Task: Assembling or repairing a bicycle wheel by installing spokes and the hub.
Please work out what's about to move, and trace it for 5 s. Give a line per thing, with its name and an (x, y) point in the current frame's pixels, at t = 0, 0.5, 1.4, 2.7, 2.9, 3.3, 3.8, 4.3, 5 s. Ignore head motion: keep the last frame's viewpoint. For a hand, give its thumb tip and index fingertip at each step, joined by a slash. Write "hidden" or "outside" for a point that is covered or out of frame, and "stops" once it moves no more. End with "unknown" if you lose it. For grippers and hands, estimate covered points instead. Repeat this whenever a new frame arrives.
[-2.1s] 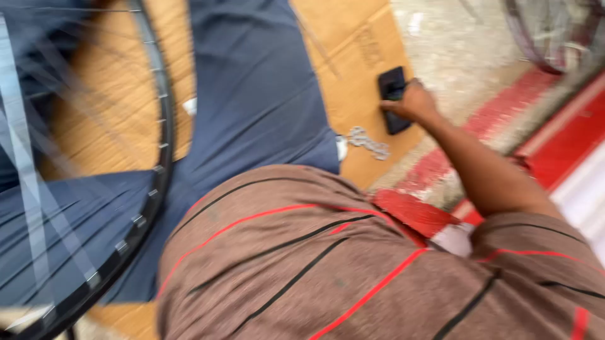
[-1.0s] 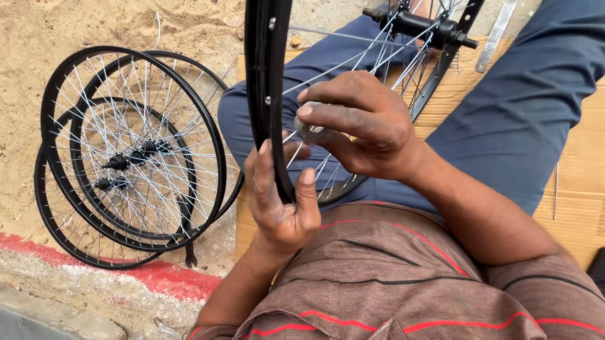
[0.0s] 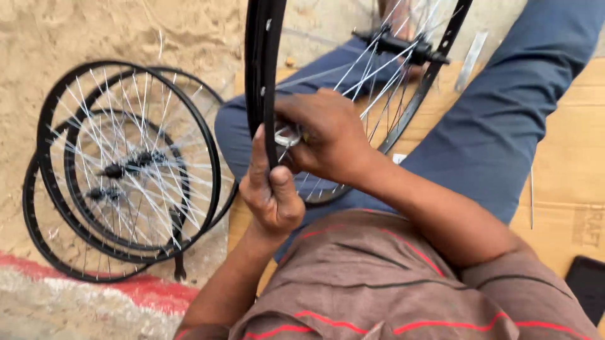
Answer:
black spoked bicycle wheel: (357, 66) (367, 69) (367, 70) (372, 71) (371, 72) (363, 71) (373, 71) stops
left hand: (282, 172)/(260, 132) (290, 169)/(266, 134) (287, 175)/(264, 138) (294, 176)/(269, 137) (290, 175)/(267, 138) (285, 172)/(261, 135) (295, 179)/(271, 143) stops
right hand: (291, 140)/(279, 105) (293, 154)/(289, 113) (296, 154)/(289, 118) (287, 143)/(291, 122) (290, 144)/(288, 119) (289, 149)/(278, 114) (303, 146)/(287, 117) (293, 162)/(282, 120) (307, 171)/(303, 151)

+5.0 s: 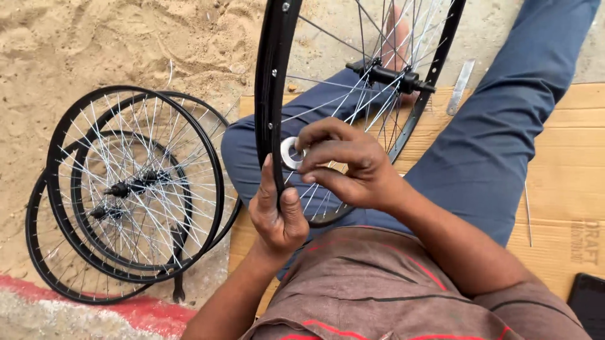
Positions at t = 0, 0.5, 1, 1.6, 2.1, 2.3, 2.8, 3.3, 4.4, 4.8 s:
black spoked bicycle wheel: (361, 85) (358, 85) (358, 79) (366, 83) (370, 82) (368, 82) (361, 81) (364, 83) (338, 84) (345, 83)
round silver spoke wrench: (293, 153) (287, 158) (301, 150) (279, 146) (289, 146) (282, 145) (276, 139) (288, 147) (274, 164) (284, 169)
left hand: (291, 190)/(267, 156) (290, 192)/(262, 158) (303, 188)/(265, 163) (283, 178)/(255, 146) (285, 178)/(260, 145) (287, 173)/(260, 143) (283, 177)/(254, 144) (287, 177)/(259, 148) (292, 190)/(252, 171) (295, 194)/(258, 174)
right hand: (304, 180)/(300, 161) (291, 178)/(280, 139) (309, 159)/(304, 134) (289, 152)/(271, 123) (291, 150)/(283, 131) (288, 156)/(280, 120) (284, 161)/(274, 121) (290, 154)/(281, 123) (287, 163)/(281, 151) (294, 183)/(279, 150)

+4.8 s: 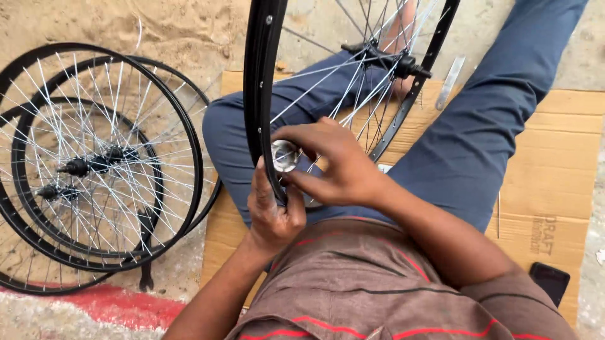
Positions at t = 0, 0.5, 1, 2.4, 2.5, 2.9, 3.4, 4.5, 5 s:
black spoked bicycle wheel: (354, 71) (355, 70) (360, 71) (362, 72) (365, 72) (360, 75) (384, 67) (413, 52) (415, 64)
round silver spoke wrench: (284, 156) (293, 153) (295, 155) (295, 162) (294, 155) (293, 162) (307, 152) (318, 145) (330, 143)
left hand: (289, 183)/(256, 159) (294, 183)/(263, 161) (294, 182)/(261, 160) (294, 187)/(267, 164) (296, 187)/(267, 164) (296, 186)/(265, 164) (303, 178)/(283, 141) (301, 166)/(289, 132) (302, 161)/(293, 126)
right hand: (293, 172)/(281, 135) (303, 167)/(295, 141) (302, 168)/(293, 149) (298, 167)/(289, 135) (299, 177)/(289, 139) (298, 182)/(290, 149) (310, 156)/(308, 123) (315, 156)/(310, 118) (334, 161)/(336, 117)

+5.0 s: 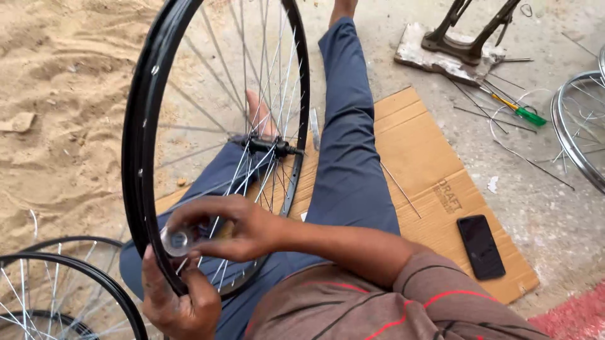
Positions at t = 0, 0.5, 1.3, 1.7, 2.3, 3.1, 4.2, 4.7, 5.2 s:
black spoked bicycle wheel: (225, 140) (222, 137) (203, 156) (192, 160) (190, 160) (185, 165) (192, 161) (196, 162) (191, 164)
round silver spoke wrench: (178, 240) (151, 239) (123, 251) (124, 253) (135, 249) (159, 236) (159, 261) (151, 267) (139, 269)
left hand: (182, 261)/(143, 243) (161, 262)/(122, 247) (141, 275)/(99, 260) (138, 275)/(91, 262) (140, 274)/(92, 261) (167, 277)/(107, 281) (170, 278)/(121, 270) (170, 281)/(118, 273) (165, 281)/(112, 275)
right hand: (192, 251)/(169, 218) (167, 257)/(145, 218) (139, 262)/(117, 239) (137, 251)/(113, 233) (142, 249)/(122, 231) (175, 244)/(161, 232) (169, 262)/(147, 247) (161, 273)/(135, 248) (162, 275)/(128, 258)

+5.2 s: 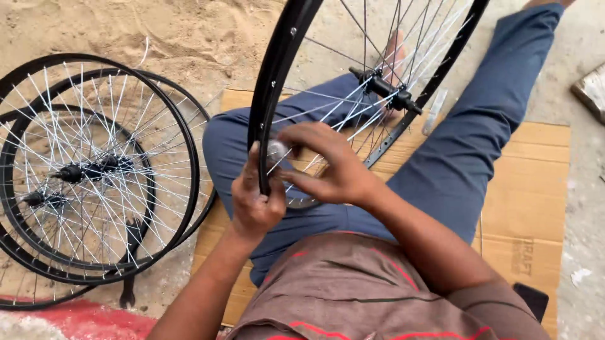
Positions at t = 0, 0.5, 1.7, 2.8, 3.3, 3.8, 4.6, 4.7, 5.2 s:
black spoked bicycle wheel: (367, 90) (364, 90) (379, 92) (291, 120) (318, 122) (374, 96) (376, 79) (384, 85) (381, 90)
round silver spoke wrench: (277, 150) (278, 157) (292, 132) (349, 183) (275, 237) (336, 148) (300, 142) (294, 151) (300, 143)
left hand: (272, 173)/(254, 141) (271, 176)/(253, 144) (270, 158)/(268, 113) (236, 147)/(201, 115) (273, 161)/(260, 136) (275, 168)/(261, 131) (274, 175)/(249, 147) (274, 175)/(256, 145) (274, 175)/(253, 145)
right hand: (286, 167)/(279, 135) (282, 163)/(275, 132) (290, 139)/(293, 109) (345, 194)/(337, 181) (317, 234)/(304, 201) (326, 170)/(333, 131) (307, 166)/(300, 124) (289, 164)/(290, 127) (312, 174)/(311, 136)

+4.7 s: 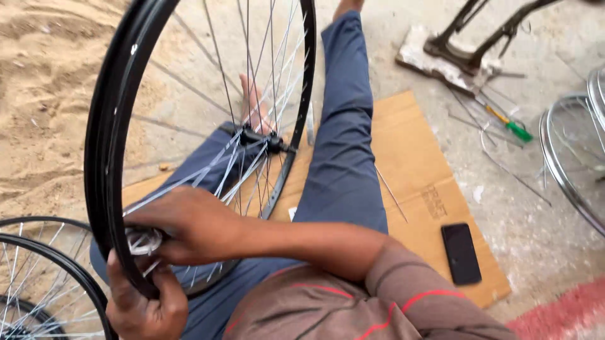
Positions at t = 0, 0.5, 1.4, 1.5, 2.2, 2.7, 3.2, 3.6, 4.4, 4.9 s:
black spoked bicycle wheel: (213, 132) (214, 137) (212, 149) (224, 144) (205, 152) (215, 152) (214, 144) (200, 138) (209, 139) (202, 141)
round silver spoke wrench: (143, 242) (134, 237) (114, 250) (147, 237) (137, 242) (130, 244) (135, 230) (174, 191) (139, 233) (154, 231)
left hand: (153, 266)/(103, 256) (154, 265)/(103, 256) (140, 268)/(96, 258) (145, 264)/(104, 252) (137, 264)/(87, 257) (140, 265)/(90, 258) (138, 258)/(93, 248) (153, 234)/(90, 232) (154, 244)/(110, 238) (154, 245)/(110, 242)
right hand: (145, 257)/(125, 223) (165, 257)/(145, 223) (150, 260)/(124, 235) (142, 249)/(123, 228) (141, 244)/(125, 223) (133, 256)/(113, 239) (146, 242)/(130, 222) (182, 198)/(176, 176) (158, 244)/(137, 219) (167, 237)/(148, 215)

